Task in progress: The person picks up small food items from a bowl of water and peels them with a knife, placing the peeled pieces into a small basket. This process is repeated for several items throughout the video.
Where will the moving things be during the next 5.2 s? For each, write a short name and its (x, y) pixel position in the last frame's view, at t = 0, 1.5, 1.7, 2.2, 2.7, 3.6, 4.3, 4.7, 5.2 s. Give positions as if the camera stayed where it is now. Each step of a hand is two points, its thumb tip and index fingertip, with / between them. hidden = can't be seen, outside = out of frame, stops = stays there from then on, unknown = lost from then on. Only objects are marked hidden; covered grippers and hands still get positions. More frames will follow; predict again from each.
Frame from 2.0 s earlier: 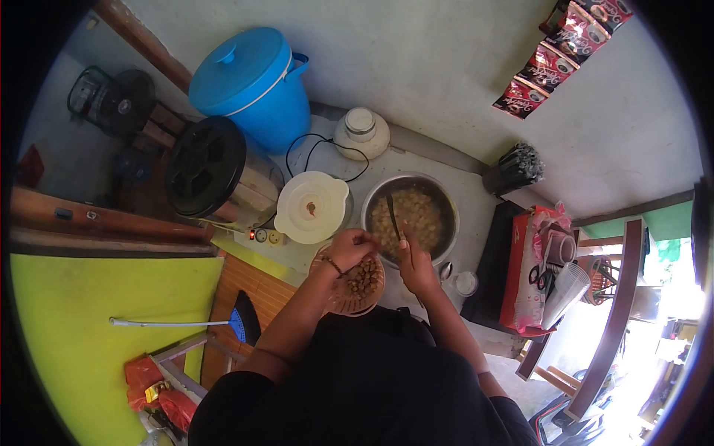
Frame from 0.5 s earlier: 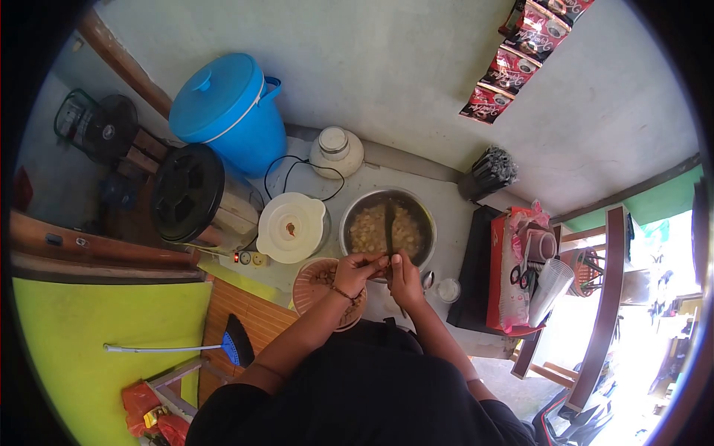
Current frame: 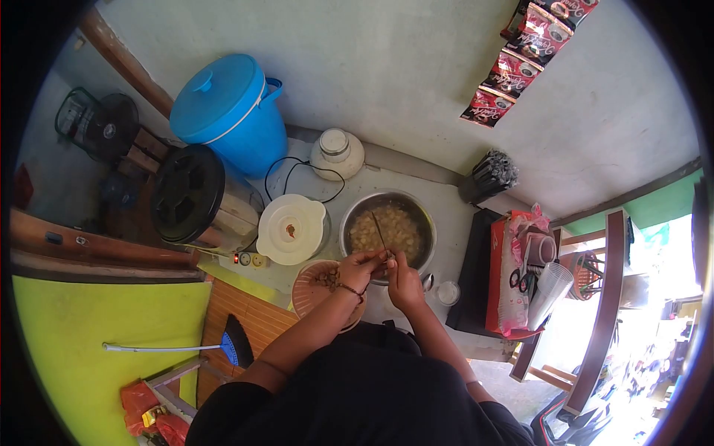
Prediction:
dark-bladed kitchen knife: (383, 243) (348, 263) (356, 263) (376, 255) (392, 241) (388, 237) (384, 241) (396, 239) (385, 241)
small brownish tuber: hidden hidden hidden (371, 260) (384, 259) (383, 261) (380, 249) (386, 257) (384, 260)
left hand: (383, 253)/(384, 252) (351, 294)/(343, 285) (345, 287)/(343, 280) (366, 261)/(368, 254) (381, 260)/(382, 256) (386, 262)/(385, 261) (380, 253)/(380, 244) (383, 257)/(385, 253) (385, 260)/(385, 253)
right hand: (392, 261)/(392, 251) (359, 279)/(359, 264) (367, 278)/(364, 268) (385, 274)/(384, 252) (397, 256)/(392, 255) (394, 254)/(393, 260) (394, 259)/(392, 241) (398, 254)/(394, 248) (393, 258)/(393, 252)

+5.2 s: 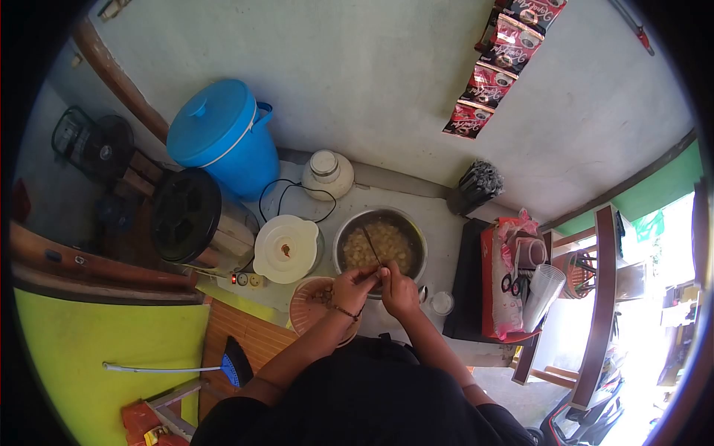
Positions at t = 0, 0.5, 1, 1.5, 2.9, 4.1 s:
dark-bladed kitchen knife: (376, 255) (374, 256) (381, 250) (361, 263) (381, 256) (380, 252)
left hand: (377, 273)/(377, 267) (370, 268)/(370, 261) (372, 274)/(373, 264) (339, 293)/(337, 288) (370, 276)/(373, 274) (367, 268)/(368, 261)
right hand: (384, 271)/(384, 265) (384, 271)/(380, 261) (387, 267)/(387, 254) (368, 278)/(367, 275) (385, 269)/(380, 270) (385, 266)/(395, 246)

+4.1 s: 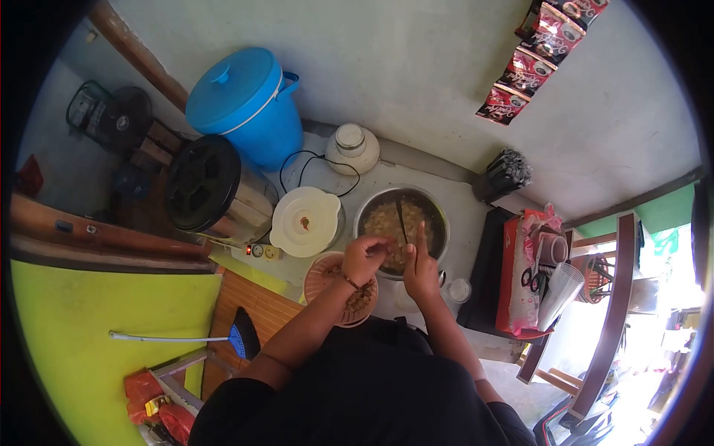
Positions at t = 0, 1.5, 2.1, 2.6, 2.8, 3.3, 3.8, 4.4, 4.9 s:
dark-bladed kitchen knife: (404, 232) (397, 247) (412, 241) (404, 236) (410, 238) (401, 236) (396, 238) (406, 236) (395, 236)
small brownish tuber: (390, 245) (390, 253) (399, 252) (402, 255) (397, 252) (400, 254) (392, 245) (395, 251) (393, 251)
left hand: (389, 247)/(391, 240) (384, 258)/(385, 245) (395, 256)/(397, 246) (401, 260)/(399, 248) (395, 254)/(395, 244) (397, 257)/(397, 251) (389, 245)/(389, 238) (391, 252)/(393, 245) (391, 253)/(389, 248)
right hand: (409, 247)/(420, 227) (404, 262)/(399, 245) (415, 251)/(407, 247) (411, 250)/(408, 244) (415, 250)/(408, 244) (410, 249)/(406, 248) (405, 253)/(403, 237) (411, 245)/(402, 255) (406, 251)/(403, 243)

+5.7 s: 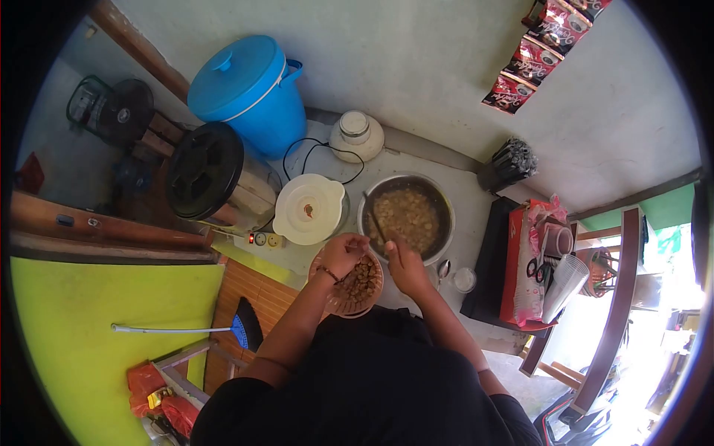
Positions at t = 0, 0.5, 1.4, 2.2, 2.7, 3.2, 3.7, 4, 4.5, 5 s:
dark-bladed kitchen knife: (379, 230) (367, 243) (405, 222) (408, 222) (402, 226) (405, 220) (388, 227) (339, 246) (355, 247) (370, 244)
left hand: (364, 248)/(365, 244) (367, 264)/(365, 260) (398, 251)/(400, 242) (393, 236)/(394, 230) (394, 236)/(398, 226) (403, 242)/(403, 238) (369, 236)/(372, 228) (338, 264)/(340, 257) (356, 276)/(356, 267) (353, 276)/(355, 271)
right hand: (389, 245)/(392, 232) (379, 257)/(380, 258) (410, 240)/(408, 233) (417, 234)/(406, 229) (412, 241)/(407, 226) (413, 235)/(411, 238) (397, 241)/(399, 228) (358, 263)/(357, 257) (371, 261)/(370, 261) (382, 259)/(383, 266)

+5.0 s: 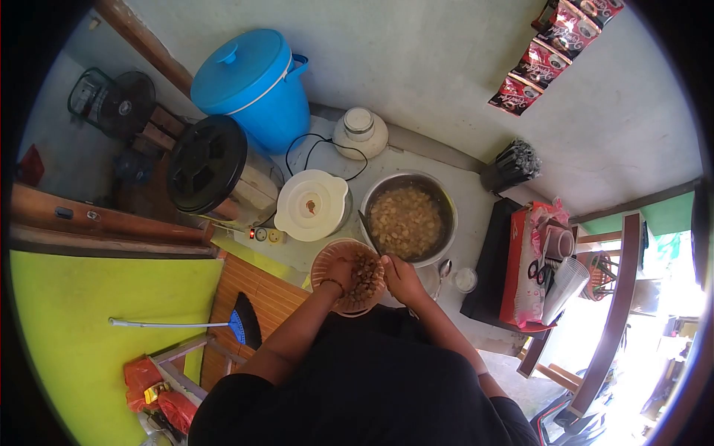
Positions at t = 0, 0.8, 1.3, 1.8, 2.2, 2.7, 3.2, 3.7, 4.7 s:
dark-bladed kitchen knife: (373, 242) (380, 244) (415, 224) (410, 218) (394, 225) (385, 241) (389, 244) (410, 233) (422, 230)
small brownish tuber: hidden (376, 251) (401, 239) (403, 240) hidden hidden hidden hidden hidden
left hand: (354, 274)/(356, 269) (372, 251)/(373, 247) (399, 240)/(399, 238) (406, 240)/(402, 242) (377, 245)/(378, 244) (368, 276)/(369, 271) (370, 259)/(372, 253) (407, 251)/(407, 245) (406, 242)/(406, 238)
right hand: (385, 257)/(385, 265) (390, 259)/(385, 247) (419, 239)/(412, 234) (417, 234)/(413, 229) (403, 243)/(408, 224) (394, 257)/(393, 246) (401, 260)/(398, 250) (418, 250)/(416, 240) (430, 240)/(416, 240)

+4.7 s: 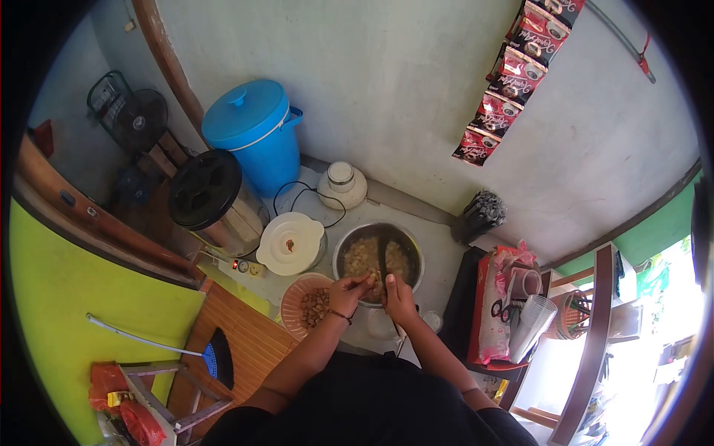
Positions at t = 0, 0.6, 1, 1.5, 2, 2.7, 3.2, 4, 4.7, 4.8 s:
dark-bladed kitchen knife: (384, 266) (374, 264) (351, 268) (319, 300) (354, 281) (380, 270) (383, 262) (388, 258) (369, 261) (373, 259)
small brownish tuber: hidden hidden hidden hidden (346, 291) (377, 280) (368, 274) (372, 276) stops
left hand: (369, 279)/(370, 276) (373, 288)/(373, 284) (342, 286)/(346, 280) (338, 326)/(337, 323) (337, 296)/(339, 289) (374, 286)/(373, 273) (364, 278)/(362, 268) (369, 279)/(368, 272) stops
right hand: (389, 275)/(379, 277) (381, 277)/(379, 279) (359, 283)/(360, 276) (333, 312)/(334, 308) (363, 295)/(357, 287) (387, 283)/(387, 276) (389, 274)/(384, 271) (390, 267)/(378, 275) (376, 273)/(377, 275) (378, 272)/(376, 279)

